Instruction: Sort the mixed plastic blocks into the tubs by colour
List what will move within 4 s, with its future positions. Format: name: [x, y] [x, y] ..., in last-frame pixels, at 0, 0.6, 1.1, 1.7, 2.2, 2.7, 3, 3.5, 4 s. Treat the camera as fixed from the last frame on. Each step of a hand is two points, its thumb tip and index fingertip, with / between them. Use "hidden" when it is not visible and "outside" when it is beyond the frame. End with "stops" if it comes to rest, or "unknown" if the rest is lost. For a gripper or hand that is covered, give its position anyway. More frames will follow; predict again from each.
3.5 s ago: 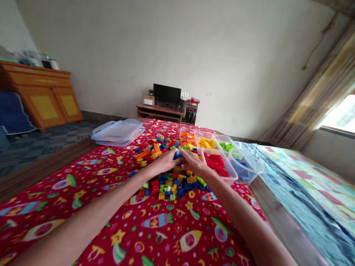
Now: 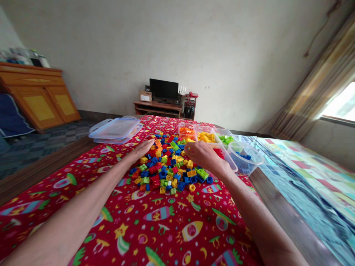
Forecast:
pile of mixed plastic blocks: [168, 166] [167, 165] [174, 160] [167, 163] [173, 164] stops
right hand: [190, 150]/[190, 156] [177, 160]/[178, 163] [146, 201]/[137, 194] [176, 161]/[175, 151] [196, 149]/[191, 151] unknown

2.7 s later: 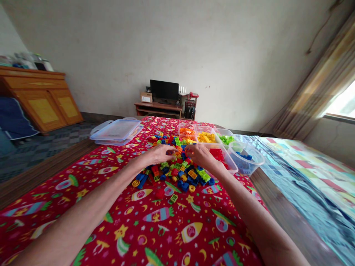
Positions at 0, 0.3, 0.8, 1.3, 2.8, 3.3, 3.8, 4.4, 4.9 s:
handful of green blocks: hidden hidden hidden [168, 151] [182, 151] [189, 143] [191, 142] [187, 149] [214, 131]
left hand: [177, 157]/[178, 152] [171, 154]/[176, 153] [173, 161]/[176, 158] [170, 152]/[171, 152] [183, 148]/[186, 142] [164, 165]/[169, 159] [165, 163]/[172, 161] [169, 158]/[175, 159] [171, 159]/[177, 160]

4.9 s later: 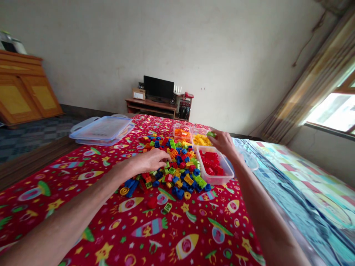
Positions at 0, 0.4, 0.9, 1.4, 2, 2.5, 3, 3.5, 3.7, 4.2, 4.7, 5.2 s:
handful of green blocks: hidden hidden hidden hidden [172, 158] [179, 155] [178, 157] [175, 158] [177, 155] [179, 158] [216, 134] hidden
left hand: [165, 163]/[171, 164] [164, 163]/[170, 164] [162, 158]/[171, 156] [157, 157]/[167, 156] [166, 155]/[173, 145] [158, 165]/[157, 165] [152, 170]/[153, 171] [172, 156]/[170, 160] [177, 153]/[170, 160] [166, 150]/[164, 155] [151, 143]/[154, 145] [141, 145]/[143, 141]
right hand: [210, 136]/[209, 138] [222, 130]/[223, 128] [186, 151]/[184, 155] [172, 173]/[170, 169] [175, 161]/[174, 149] [174, 158]/[172, 155] [174, 160]/[171, 156] [171, 162]/[167, 157] [173, 158]/[171, 156] [174, 160]/[173, 160] [213, 136]/[211, 137] [216, 129]/[214, 129]

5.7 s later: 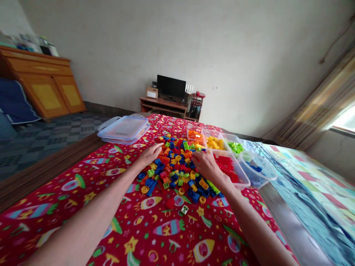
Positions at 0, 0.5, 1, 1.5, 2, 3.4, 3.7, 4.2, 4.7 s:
long orange block: hidden hidden hidden [173, 155] [173, 153] [183, 167] [195, 150] [190, 129] [190, 129]
left hand: [162, 148]/[163, 144] [168, 152]/[170, 148] [169, 152]/[172, 149] [174, 156]/[174, 151] [173, 154]/[173, 152] [184, 157]/[184, 149] [180, 150]/[182, 147] [174, 152]/[179, 154] [176, 166]/[180, 162]
right hand: [194, 159]/[192, 161] [192, 166]/[187, 162] [189, 166]/[186, 164] [188, 166]/[187, 167] [188, 166]/[187, 166] [185, 166]/[180, 157] [195, 150]/[191, 147] [200, 131]/[198, 128] [186, 158]/[182, 156]

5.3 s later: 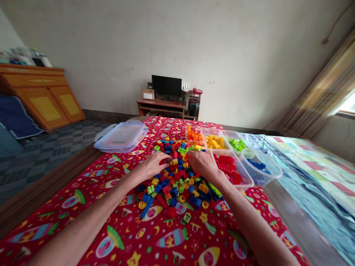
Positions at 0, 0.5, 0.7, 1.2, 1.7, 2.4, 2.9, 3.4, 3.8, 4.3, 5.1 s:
handful of red blocks: hidden [187, 158] [185, 160] [181, 162] [187, 158] [186, 162] [180, 162] [224, 147] hidden hidden hidden
left hand: [168, 164]/[172, 160] [173, 166]/[174, 151] [175, 161]/[174, 150] [178, 164]/[180, 158] [177, 179]/[181, 173] [170, 166]/[173, 164] [180, 164]/[178, 164] [181, 162]/[181, 160] [180, 158]/[181, 155] [175, 175]/[178, 172] [177, 170]/[174, 165]
right hand: [191, 157]/[190, 160] [191, 161]/[185, 151] [187, 164]/[180, 155] [177, 165]/[177, 163] [187, 161]/[185, 158] [184, 165]/[184, 163] [177, 170]/[178, 165] [223, 149]/[225, 148] [202, 150]/[200, 149] [203, 151]/[199, 152] [211, 150]/[208, 151]

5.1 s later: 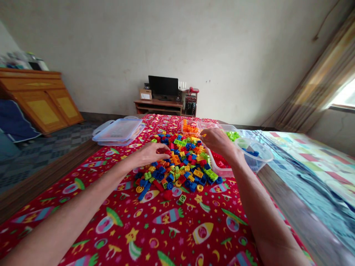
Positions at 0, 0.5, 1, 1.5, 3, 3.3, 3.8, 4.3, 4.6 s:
small red block: hidden [163, 149] [168, 150] [175, 149] [198, 142] hidden hidden hidden hidden
left hand: [171, 156]/[169, 154] [166, 154]/[166, 150] [174, 154]/[173, 149] [177, 153]/[177, 146] [174, 151]/[175, 147] [175, 154]/[175, 150] [175, 155]/[174, 152] [168, 153]/[170, 148] [173, 149]/[171, 140]
right hand: [203, 137]/[201, 140] [192, 158]/[186, 155] [184, 150]/[182, 145] [177, 155]/[169, 147] [199, 147]/[194, 146] [215, 146]/[213, 146] [201, 141]/[198, 141] [187, 162]/[182, 161] [176, 155]/[173, 146]

